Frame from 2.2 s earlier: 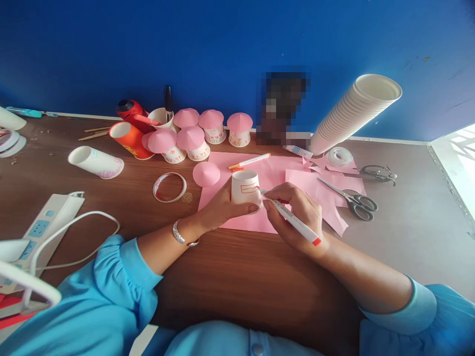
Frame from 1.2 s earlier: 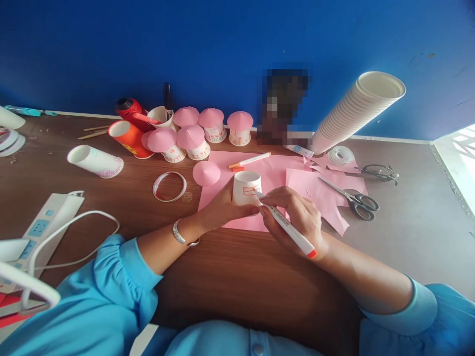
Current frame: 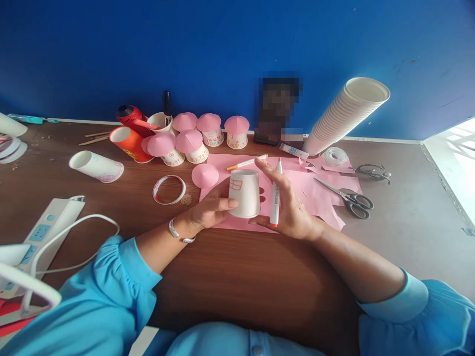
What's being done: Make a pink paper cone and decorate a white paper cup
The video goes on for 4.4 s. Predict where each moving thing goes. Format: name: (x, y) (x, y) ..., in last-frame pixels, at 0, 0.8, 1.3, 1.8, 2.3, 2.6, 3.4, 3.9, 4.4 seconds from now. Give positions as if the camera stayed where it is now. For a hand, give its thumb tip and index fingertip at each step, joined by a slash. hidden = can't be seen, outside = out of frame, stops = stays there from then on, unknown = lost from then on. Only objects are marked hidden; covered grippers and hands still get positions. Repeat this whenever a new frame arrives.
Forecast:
white paper cup with red drawings: (244, 193) (244, 192) (239, 183) (246, 188) (247, 189) (247, 189) (245, 195) (241, 191) (237, 190)
white marker with red tip and end: (276, 194) (272, 195) (286, 204) (267, 240) (267, 233) (267, 234) (276, 192) (282, 200) (290, 251)
left hand: (239, 203)/(254, 181) (260, 218)/(240, 178) (254, 199)/(235, 175) (247, 200)/(242, 177) (245, 201)/(244, 179) (245, 202)/(244, 179) (245, 206)/(254, 183) (250, 205)/(255, 189) (244, 207)/(254, 186)
right hand: (251, 217)/(262, 171) (249, 210)/(260, 172) (257, 215)/(265, 182) (254, 222)/(249, 222) (254, 217)/(249, 217) (254, 216)/(249, 217) (249, 224)/(259, 176) (255, 217)/(260, 185) (271, 232)/(263, 230)

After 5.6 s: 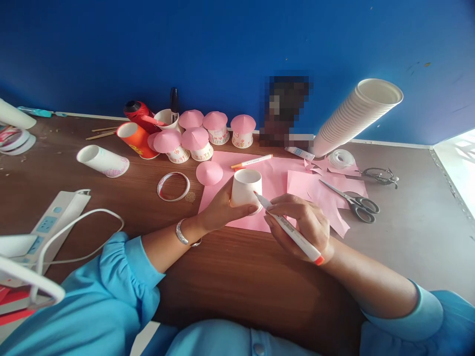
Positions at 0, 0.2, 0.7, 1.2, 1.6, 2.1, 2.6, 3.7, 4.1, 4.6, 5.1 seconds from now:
white paper cup with red drawings: (246, 190) (247, 193) (236, 199) (247, 190) (250, 192) (251, 192) (250, 192) stops
white marker with red tip and end: (288, 227) (291, 236) (301, 294) (289, 234) (284, 229) (280, 226) (285, 226) (289, 220) stops
left hand: (261, 208)/(254, 187) (253, 210)/(258, 191) (224, 207)/(252, 194) (255, 203)/(256, 185) (261, 206)/(256, 186) (262, 208)/(255, 187) (260, 206)/(256, 186) (256, 206)/(258, 187) stops
right hand: (269, 214)/(269, 216) (271, 223)/(269, 225) (277, 280)/(269, 279) (270, 219)/(267, 220) (268, 215)/(263, 215) (265, 215)/(259, 212) (269, 214)/(265, 212) (271, 207)/(272, 207) (272, 207)/(272, 207) (272, 207)/(271, 207) (270, 209)/(269, 209)

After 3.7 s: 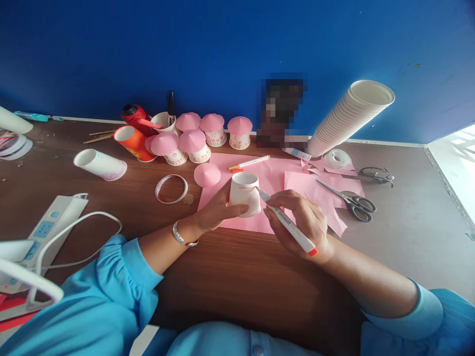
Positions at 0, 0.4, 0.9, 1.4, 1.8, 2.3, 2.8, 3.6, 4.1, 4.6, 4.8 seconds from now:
white marker with red tip and end: (286, 221) (286, 221) (286, 221) (284, 223) (279, 235) (280, 233) (279, 227) (276, 229) (281, 224) stops
left hand: (253, 208)/(255, 188) (252, 208)/(255, 188) (252, 208)/(255, 189) (252, 206)/(253, 192) (257, 205)/(250, 182) (265, 209)/(252, 187) (264, 209)/(255, 188) (260, 209)/(252, 193) (252, 206)/(253, 194) (251, 208)/(255, 189) (250, 209)/(255, 190)
right hand: (268, 208)/(268, 208) (269, 208)/(269, 208) (269, 208)/(268, 208) (267, 211)/(265, 210) (265, 219)/(259, 220) (264, 218)/(259, 218) (265, 215)/(258, 213) (262, 217)/(257, 216) (265, 212)/(264, 214) stops

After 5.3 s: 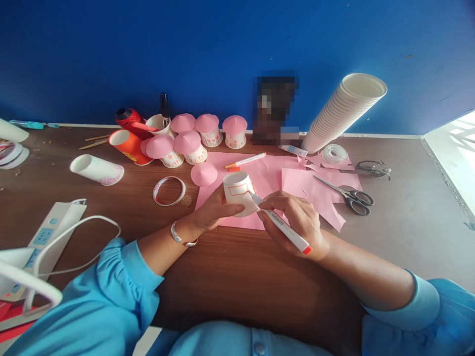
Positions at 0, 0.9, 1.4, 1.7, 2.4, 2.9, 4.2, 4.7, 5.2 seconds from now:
white paper cup with red drawings: (240, 194) (244, 192) (241, 193) (241, 193) (240, 194) (242, 194) (241, 193) (239, 186) (235, 183)
white marker with red tip and end: (279, 222) (270, 234) (277, 225) (278, 222) (279, 221) (278, 228) (301, 288) hidden hidden
left hand: (246, 208)/(252, 189) (258, 214)/(250, 191) (254, 207)/(249, 194) (253, 207)/(249, 194) (251, 208)/(250, 196) (253, 208)/(251, 196) (249, 209)/(250, 197) (239, 195)/(246, 171) (232, 186)/(244, 174)
right hand: (262, 211)/(262, 211) (256, 220)/(249, 218) (262, 212)/(255, 211) (263, 211)/(260, 211) (263, 210)/(260, 211) (262, 215)/(256, 215) (281, 274)/(257, 271) unknown

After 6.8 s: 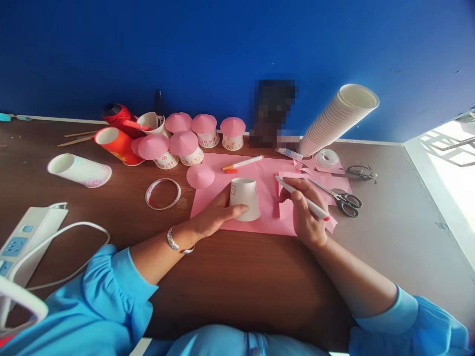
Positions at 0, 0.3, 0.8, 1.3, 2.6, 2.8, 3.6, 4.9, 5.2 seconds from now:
white marker with red tip and end: (302, 199) (308, 196) (303, 196) (300, 196) (303, 195) (303, 195) (303, 198) (290, 204) (285, 210)
right hand: (292, 191)/(282, 182) (291, 187)/(290, 190) (291, 187)/(290, 195) (291, 187)/(288, 196) (287, 186)/(289, 191) (288, 186)/(285, 185) (287, 187)/(282, 189) (259, 200)/(265, 202) (258, 203)/(260, 202)

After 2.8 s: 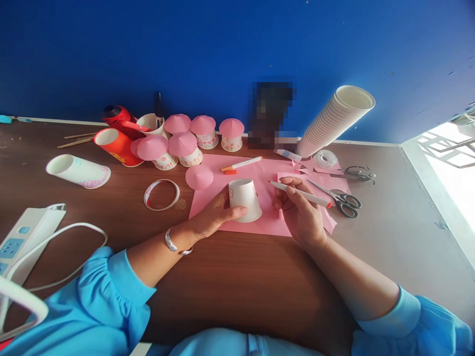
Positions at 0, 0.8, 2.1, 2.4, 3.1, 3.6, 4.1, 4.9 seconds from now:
white marker with red tip and end: (301, 195) (301, 198) (288, 203) (283, 209) (282, 219) stops
left hand: (247, 210)/(252, 191) (251, 214)/(251, 193) (249, 200)/(246, 189) (251, 203)/(245, 188) (253, 208)/(247, 191) (255, 209)/(247, 190) stops
right hand: (286, 186)/(283, 185) (286, 187)/(280, 190) (257, 200)/(263, 202) (256, 203)/(258, 201) (256, 206)/(256, 207) stops

